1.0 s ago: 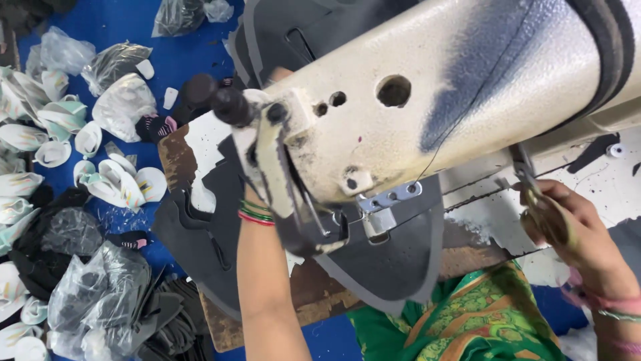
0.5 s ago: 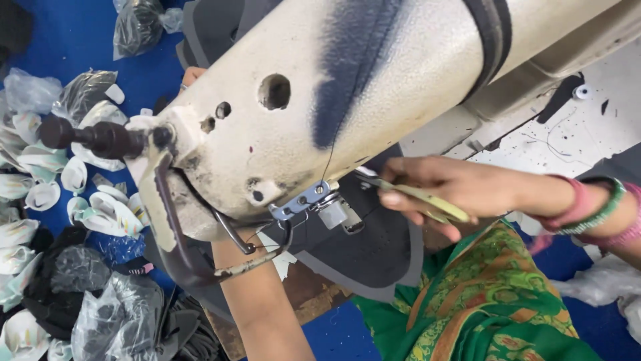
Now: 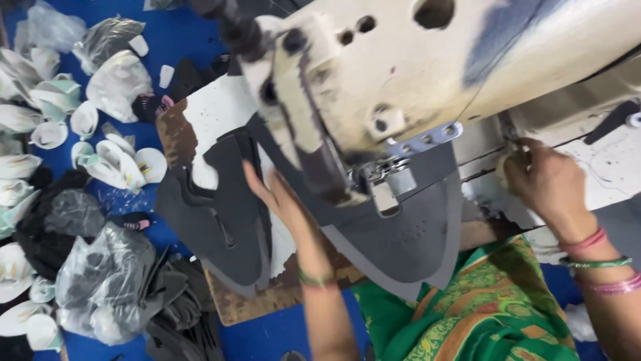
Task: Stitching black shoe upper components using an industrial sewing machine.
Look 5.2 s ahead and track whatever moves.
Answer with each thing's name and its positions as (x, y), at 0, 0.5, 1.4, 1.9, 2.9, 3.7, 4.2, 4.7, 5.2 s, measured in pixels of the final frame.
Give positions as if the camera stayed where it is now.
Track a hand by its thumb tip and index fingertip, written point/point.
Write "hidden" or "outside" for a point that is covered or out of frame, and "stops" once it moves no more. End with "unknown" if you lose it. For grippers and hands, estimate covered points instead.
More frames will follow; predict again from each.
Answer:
olive-handled scissors: (516, 148) (496, 180) stops
black shoe upper with grey edge: (386, 229) (390, 229) (395, 239) (383, 244) (372, 203) (371, 228) (374, 242) (371, 222) (359, 218)
left hand: (268, 175)/(247, 160) (359, 220)/(334, 196) (345, 212)/(324, 200) (326, 205)/(303, 188) (385, 263)/(329, 237) (348, 209)/(327, 177) (343, 216)/(324, 187) (344, 196)/(338, 182) (324, 176)/(328, 165)
right hand: (510, 163)/(519, 144) (423, 211)/(418, 186) (426, 202)/(416, 194) (419, 197)/(417, 188) (419, 208)/(407, 194) (425, 226)/(406, 201) (393, 251)/(390, 225) (408, 241)/(381, 219) (409, 232)/(387, 222)

